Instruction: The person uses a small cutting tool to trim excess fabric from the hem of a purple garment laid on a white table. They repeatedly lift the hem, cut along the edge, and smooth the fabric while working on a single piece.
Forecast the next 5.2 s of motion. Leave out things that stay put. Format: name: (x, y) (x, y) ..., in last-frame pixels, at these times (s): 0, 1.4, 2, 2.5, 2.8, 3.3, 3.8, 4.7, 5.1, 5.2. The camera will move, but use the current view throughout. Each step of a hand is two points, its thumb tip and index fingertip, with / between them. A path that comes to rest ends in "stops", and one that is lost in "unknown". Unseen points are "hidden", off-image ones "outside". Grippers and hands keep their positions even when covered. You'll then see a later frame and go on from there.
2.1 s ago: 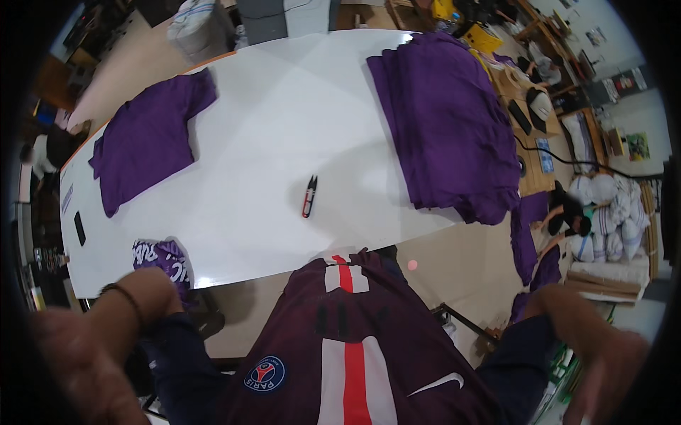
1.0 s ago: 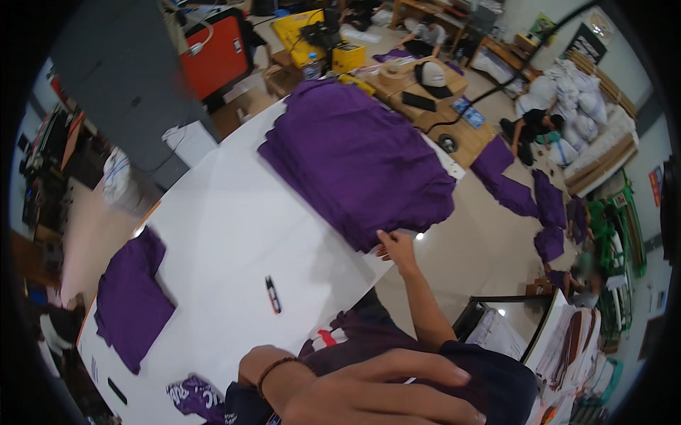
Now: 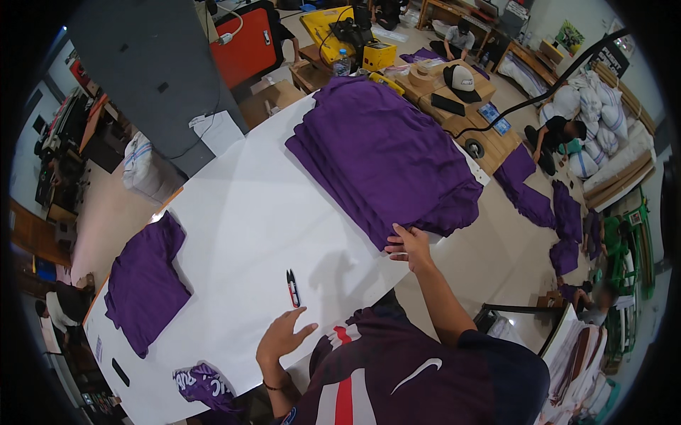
purple T-shirt: (394, 154) (381, 147) (396, 197) (234, 212) (270, 264) (270, 264) (254, 266) (268, 258) (273, 263) (273, 263)
black and red thread snips: (293, 288) (293, 288) (293, 288) (293, 288) (293, 288) (293, 288) (293, 288) (321, 299) (332, 304) (332, 302)
left hand: (317, 326)/(304, 309) (334, 200)/(356, 210) (273, 226)/(284, 221) (158, 306)/(159, 305) (259, 333)/(267, 332) (311, 307)/(310, 307) outside/(354, 420) (312, 301)/(303, 290) (337, 316)/(333, 312) (339, 318)/(334, 313)
right hand: (396, 225)/(396, 233) (453, 189)/(456, 180) (483, 189)/(500, 183) (380, 153)/(383, 134) (368, 224)/(363, 223) (348, 250)/(349, 255) (321, 220)/(314, 229) (345, 235)/(339, 245) (332, 298)/(338, 306) (329, 301)/(337, 311)

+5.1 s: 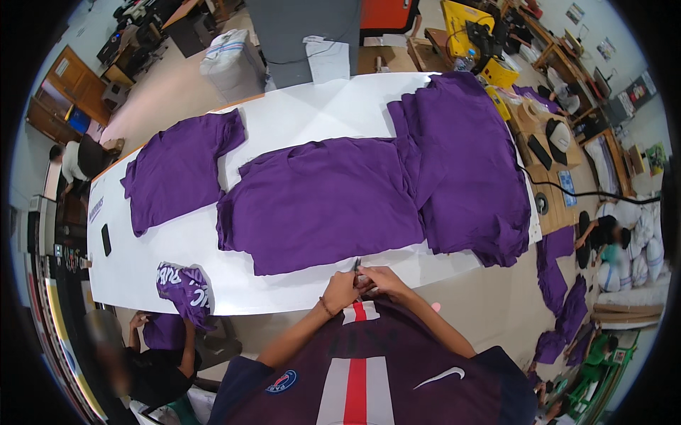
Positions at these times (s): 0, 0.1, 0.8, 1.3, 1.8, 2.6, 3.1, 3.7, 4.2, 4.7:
purple T-shirt: (322, 207) (322, 207) (322, 207) (319, 204) (328, 236) stops
black and red thread snips: (358, 272) (358, 271) (380, 251) (415, 226) (428, 248) (368, 172) (398, 242) (388, 246) (386, 258) (381, 256)
left hand: (355, 286)/(353, 280) (357, 288)/(355, 282) (307, 266)/(299, 262) (262, 248)/(262, 260) (274, 289)/(267, 293) (280, 198)/(276, 194) (284, 281)/(285, 273) (330, 272)/(334, 263) (370, 275)/(365, 264) (363, 262)/(363, 260)
right hand: (362, 267)/(360, 277) (357, 268)/(357, 281) (378, 262)/(381, 256) (408, 227)/(419, 218) (428, 256)/(434, 247) (365, 175)/(367, 167) (391, 243)/(390, 239) (382, 244)/(382, 252) (387, 254)/(383, 263) (381, 253)/(381, 261)

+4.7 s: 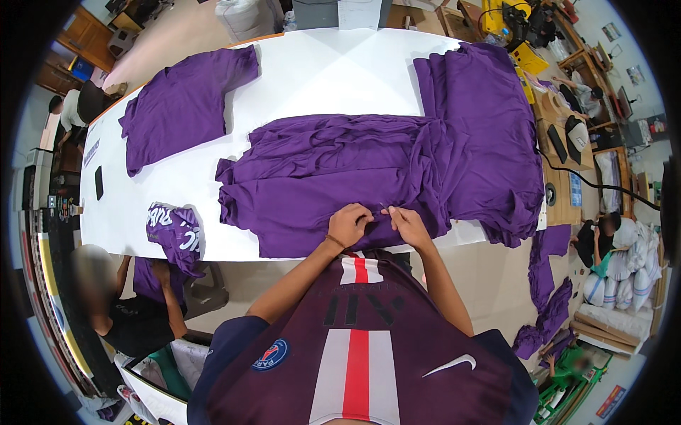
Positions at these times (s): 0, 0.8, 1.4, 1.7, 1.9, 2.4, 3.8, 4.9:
black and red thread snips: (388, 212) (382, 223) (376, 223) (367, 214) (380, 200) (395, 185) (396, 179) (340, 186)
left hand: (370, 217)/(369, 215) (369, 214)/(366, 212) (269, 263)/(267, 260) (274, 246)/(271, 237) (326, 218)/(313, 206) (305, 184)/(299, 182) (292, 181)/(298, 180) (312, 195)/(314, 198)
right hand: (390, 210)/(388, 218) (378, 226)/(386, 222) (367, 228)/(375, 220) (368, 218)/(370, 206) (375, 202)/(376, 190) (389, 184)/(388, 179) (390, 179)/(389, 181) (324, 190)/(328, 199)

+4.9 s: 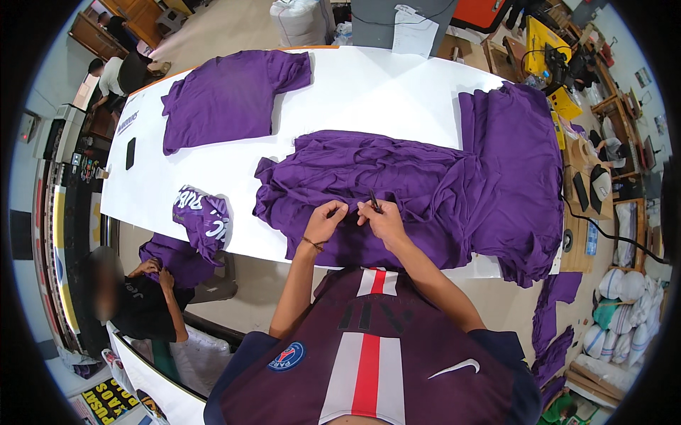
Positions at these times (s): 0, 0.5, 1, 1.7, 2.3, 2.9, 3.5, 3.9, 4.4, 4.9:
black and red thread snips: (376, 204) (383, 204) (380, 209) (376, 208) (381, 204) (379, 208) (376, 216) (399, 220) (370, 210) (367, 207)
left hand: (347, 208)/(348, 211) (350, 210)/(348, 210) (344, 200)/(347, 203) (341, 201)/(345, 198) (344, 206)/(350, 200) (356, 207)/(355, 197) (354, 206)/(355, 197) (361, 202)/(364, 195) (355, 187)/(351, 187) (355, 190)/(353, 189)
right hand: (360, 205)/(362, 215) (369, 204)/(364, 206) (359, 212)/(361, 207) (359, 214)/(360, 217) (368, 212)/(371, 218) (365, 220)/(368, 222) (363, 226)/(366, 228) (402, 199)/(387, 211) (365, 212)/(369, 214) (360, 208)/(366, 208)

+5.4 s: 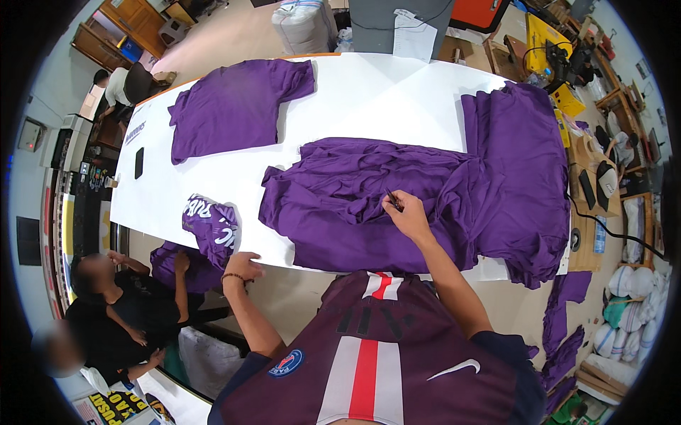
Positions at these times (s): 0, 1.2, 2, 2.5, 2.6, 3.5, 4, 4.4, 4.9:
black and red thread snips: (394, 201) (380, 231) (371, 225) (371, 225) (387, 231) (412, 207) (429, 218) stops
left hand: (264, 270)/(256, 254) (348, 205)/(350, 208) (352, 205)/(354, 209) (350, 213)/(351, 216) (335, 226)/(334, 228) (365, 185)/(359, 181) (341, 192)/(342, 198) (369, 205)/(368, 203) (406, 219)/(406, 209)
right hand: (384, 204)/(387, 202) (382, 218)/(369, 233) (367, 207)/(362, 224) (369, 209)/(365, 225) (380, 208)/(376, 223) (401, 212)/(406, 213) (415, 216)/(417, 216) (416, 215)/(417, 214) (414, 219)/(411, 214)

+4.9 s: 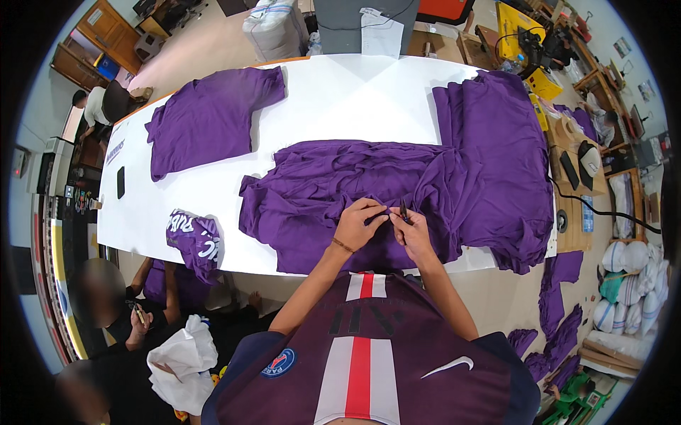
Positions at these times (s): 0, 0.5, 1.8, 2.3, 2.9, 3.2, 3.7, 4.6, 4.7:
black and red thread snips: (404, 212) (404, 211) (399, 230) (398, 200) (412, 206) (422, 207) (421, 216) (424, 197) (425, 198)
left hand: (384, 217)/(383, 207) (381, 210)/(379, 211) (350, 219)/(354, 225) (308, 213)/(306, 205) (315, 207)/(311, 205) (310, 200)/(307, 201) (311, 217)/(309, 210) (299, 204)/(302, 199) (300, 204)/(302, 200)
right hand: (392, 215)/(389, 211) (391, 214)/(390, 212) (400, 210)/(390, 223) (385, 202)/(386, 206) (407, 213)/(410, 205) (413, 204)/(417, 198) (411, 211)/(415, 202) (411, 193)/(409, 197) (412, 194)/(410, 199)

